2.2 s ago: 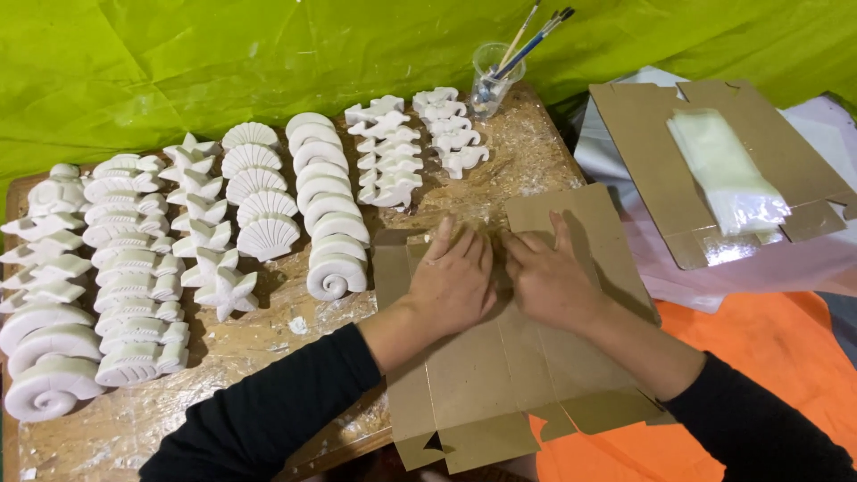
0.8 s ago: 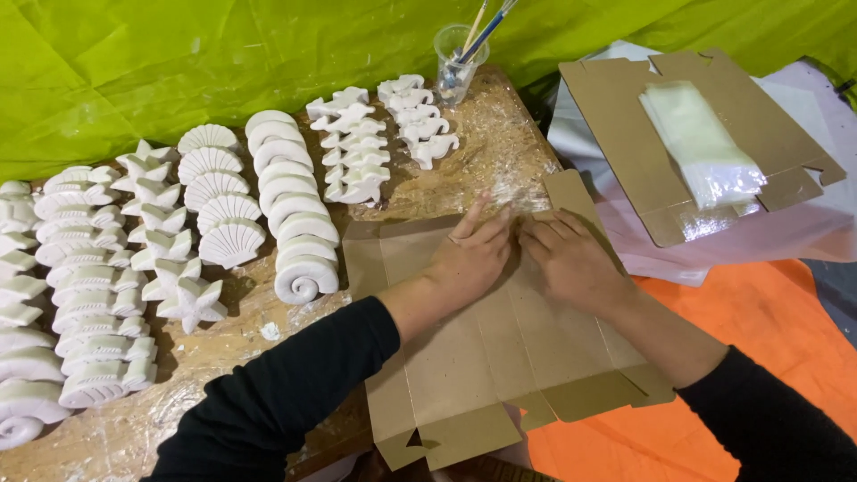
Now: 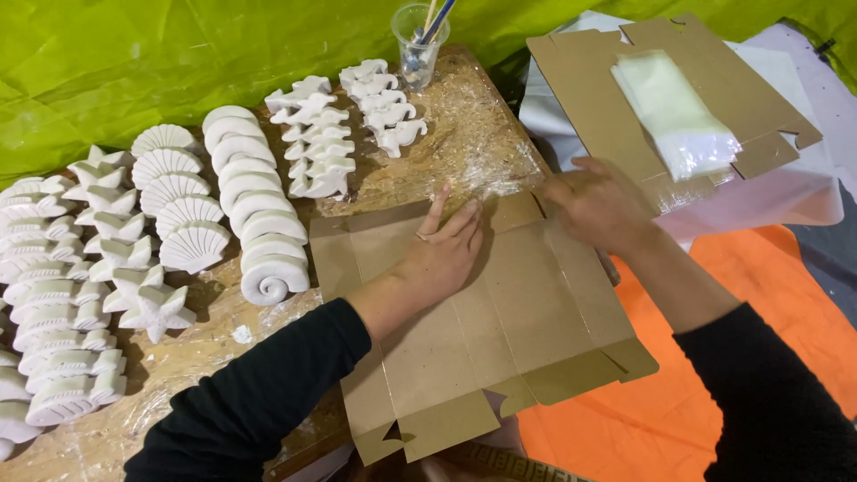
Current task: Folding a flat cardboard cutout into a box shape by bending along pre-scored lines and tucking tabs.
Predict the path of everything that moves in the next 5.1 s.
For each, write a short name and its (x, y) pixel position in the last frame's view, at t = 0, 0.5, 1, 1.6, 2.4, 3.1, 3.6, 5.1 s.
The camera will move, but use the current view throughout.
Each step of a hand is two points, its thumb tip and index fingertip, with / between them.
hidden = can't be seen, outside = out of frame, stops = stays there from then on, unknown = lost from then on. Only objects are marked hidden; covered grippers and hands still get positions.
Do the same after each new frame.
brown cardboard box cutout: (471, 308) (468, 311) (475, 305) (476, 305) (496, 291) (517, 293) (499, 281) (505, 297)
left hand: (463, 253)/(478, 225) (461, 253)/(478, 226) (466, 242)/(485, 217) (466, 235)/(496, 209) (349, 241)/(364, 215) (370, 318)/(380, 284) (413, 292)/(398, 264) (390, 406)/(406, 356)
right hand: (561, 201)/(542, 184) (567, 206)/(545, 191) (561, 212)/(529, 194) (558, 233)/(542, 189) (607, 259)/(601, 224) (605, 192)/(596, 174) (574, 162)/(554, 128) (404, 262)/(399, 250)

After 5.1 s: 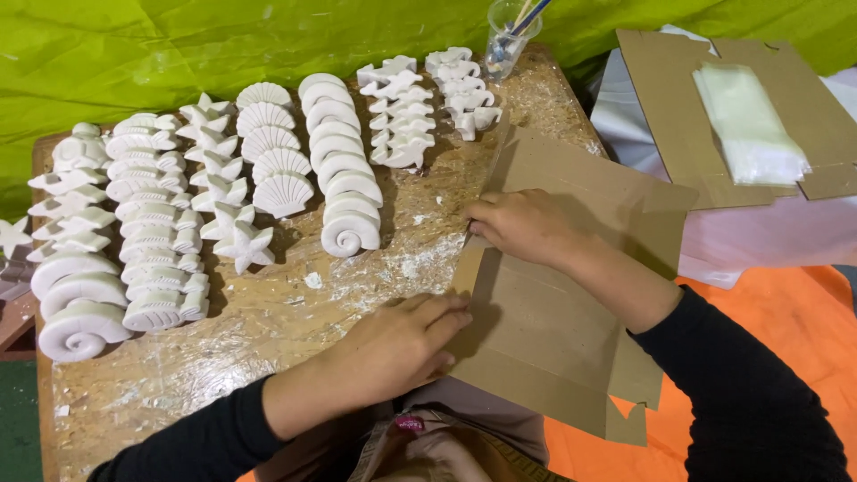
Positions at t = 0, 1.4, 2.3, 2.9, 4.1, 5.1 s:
brown cardboard box cutout: (569, 274) (546, 267) (550, 258) (553, 257) (550, 257) (545, 257)
left hand: (448, 359)/(469, 314) (421, 327)/(428, 288) (436, 364)/(437, 324) (435, 366)/(439, 326) (452, 339)/(450, 312) (446, 331)/(443, 312)
right hand: (470, 232)/(465, 222) (461, 308)/(447, 298) (479, 314)/(492, 282) (482, 314)/(496, 281) (467, 308)/(473, 278) (455, 303)/(456, 300)

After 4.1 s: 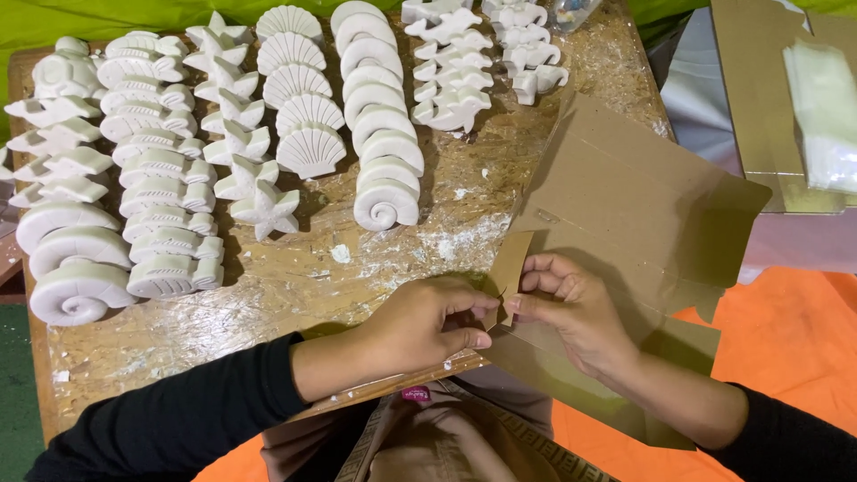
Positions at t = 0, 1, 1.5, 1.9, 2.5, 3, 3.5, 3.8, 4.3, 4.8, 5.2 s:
brown cardboard box cutout: (613, 261) (609, 261) (615, 262) (621, 259) (627, 260) (641, 247) (661, 243) (658, 240) (657, 239) (661, 232) (657, 225)
left hand: (495, 342)/(493, 310) (489, 332)/(485, 308) (496, 331)/(513, 261) (503, 342)/(531, 277) (505, 282)/(522, 288) (526, 293)/(544, 305) (553, 292)/(569, 317) (554, 303)/(566, 321) (561, 303)/(553, 311) (557, 322)/(565, 325) (554, 302)/(579, 304)
right hand: (508, 303)/(515, 269) (495, 297)/(495, 292) (496, 295)/(497, 301) (506, 328)/(517, 346) (511, 318)/(513, 339) (558, 336)/(564, 358) (591, 344)/(605, 370) (592, 342)/(601, 364) (586, 328)/(586, 350) (572, 328)/(596, 352) (576, 337)/(591, 345)

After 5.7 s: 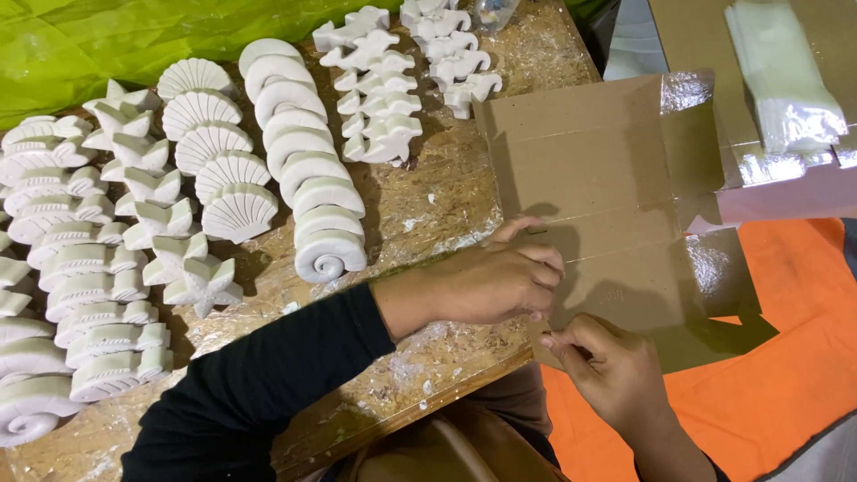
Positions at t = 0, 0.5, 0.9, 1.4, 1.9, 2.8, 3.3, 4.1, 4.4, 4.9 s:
brown cardboard box cutout: (613, 225) (615, 224) (605, 258) (607, 297) (621, 284) (566, 246) stops
left hand: (532, 313)/(533, 321) (524, 321)/(541, 328) (474, 309)/(508, 335) (469, 340)/(472, 344) (485, 228)/(514, 225) (458, 327)/(464, 324) (449, 355)/(451, 351) (446, 321)/(442, 327) (455, 324)/(449, 329) (465, 338)/(455, 332)
right hand: (553, 340)/(568, 356) (548, 349)/(577, 355) (769, 279)/(766, 268) (734, 359)/(727, 346) (688, 391)/(676, 391) (485, 355)/(478, 334) (492, 323)/(496, 319) (486, 327)/(491, 324) (483, 322)/(488, 325) (483, 324)/(487, 330)

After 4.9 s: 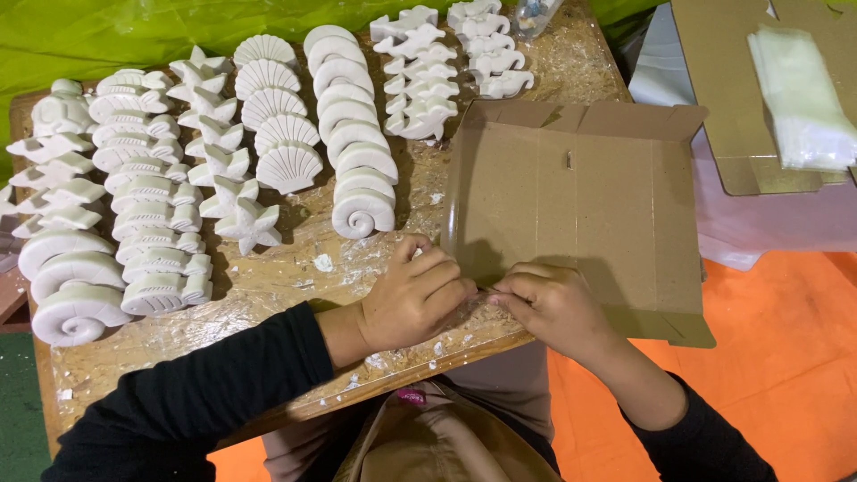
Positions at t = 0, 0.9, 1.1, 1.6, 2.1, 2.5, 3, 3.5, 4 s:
left hand: (479, 294)/(470, 289) (473, 286)/(466, 287) (478, 287)/(470, 286) (483, 300)/(475, 304) (482, 294)/(465, 204) (491, 287)/(488, 221) (500, 245)/(492, 215) (521, 317)/(526, 306) (505, 294)/(507, 298)
right hand: (495, 295)/(499, 301) (505, 298)/(509, 298) (504, 299)/(508, 300) (499, 303)/(500, 300) (484, 320)/(477, 267) (492, 325)/(475, 283) (525, 261)/(508, 246) (654, 348)/(629, 324) (608, 313)/(596, 321)

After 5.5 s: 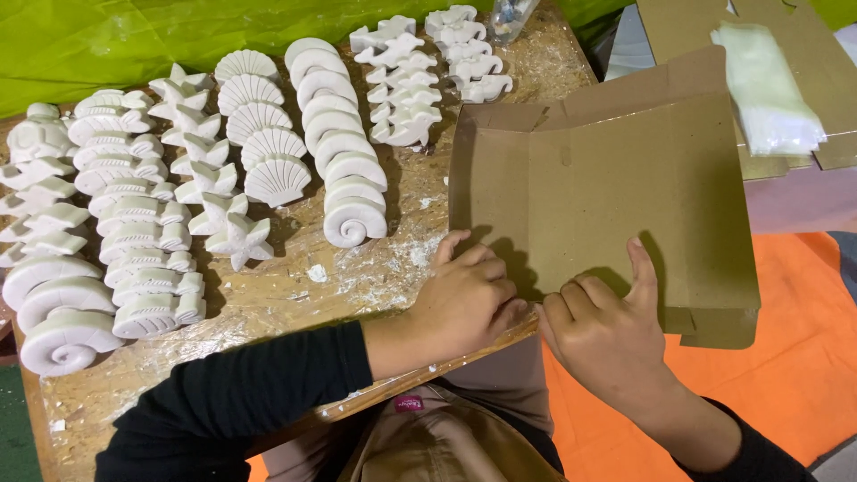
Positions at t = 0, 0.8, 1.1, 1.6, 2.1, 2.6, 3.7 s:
brown cardboard box cutout: (596, 212) (597, 212) (595, 213) (596, 212) (575, 213) (575, 216) (600, 200)
right hand: (555, 288)/(575, 322) (580, 292)/(567, 318) (573, 281)/(539, 283) (567, 283)/(548, 299) (575, 299)/(587, 322) (579, 315)/(584, 314) (562, 288)/(572, 313)

